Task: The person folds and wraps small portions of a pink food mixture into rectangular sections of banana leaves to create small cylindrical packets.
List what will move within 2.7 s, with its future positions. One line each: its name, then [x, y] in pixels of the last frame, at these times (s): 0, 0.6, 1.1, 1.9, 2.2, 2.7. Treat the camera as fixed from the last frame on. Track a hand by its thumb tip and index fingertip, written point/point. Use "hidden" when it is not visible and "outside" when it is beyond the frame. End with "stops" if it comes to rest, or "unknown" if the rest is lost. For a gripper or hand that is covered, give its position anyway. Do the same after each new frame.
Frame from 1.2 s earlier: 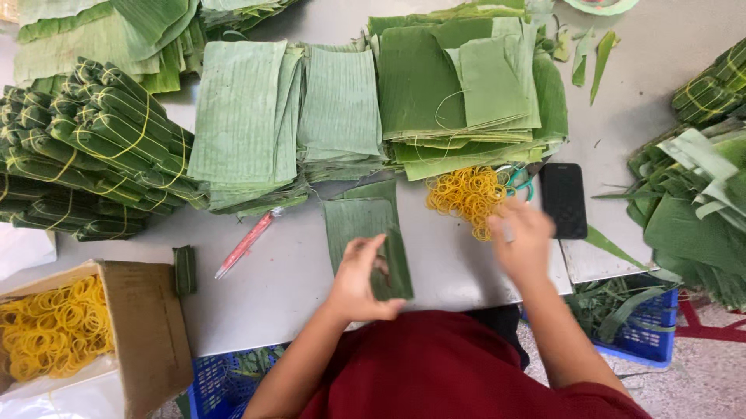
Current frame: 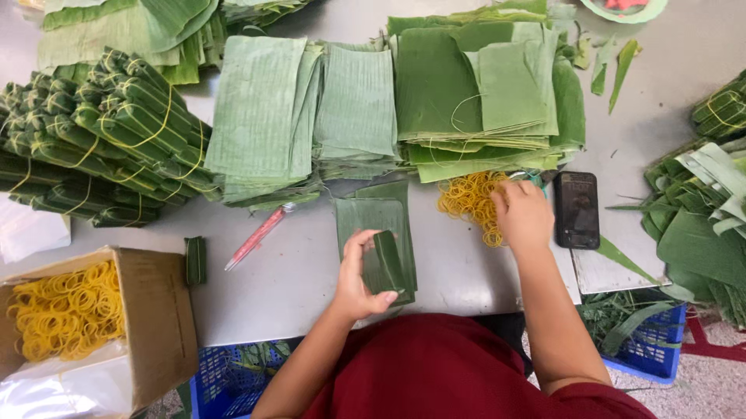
folded banana leaf packet: [388, 262] [397, 266] [406, 278] [368, 250] [392, 265] [395, 285]
yellow rubber band: hidden [513, 183] [412, 246] [405, 269] [405, 277] [398, 281]
left hand: [398, 293]/[375, 230] [398, 297]/[389, 235] [406, 306]/[399, 253] [395, 269]/[346, 224] [416, 285]/[373, 236] [404, 330]/[410, 250]
right hand: [495, 195]/[500, 188] [509, 189]/[516, 186] [427, 235]/[436, 249] [475, 265]/[446, 288] [422, 269]/[394, 245] [415, 254]/[403, 267]

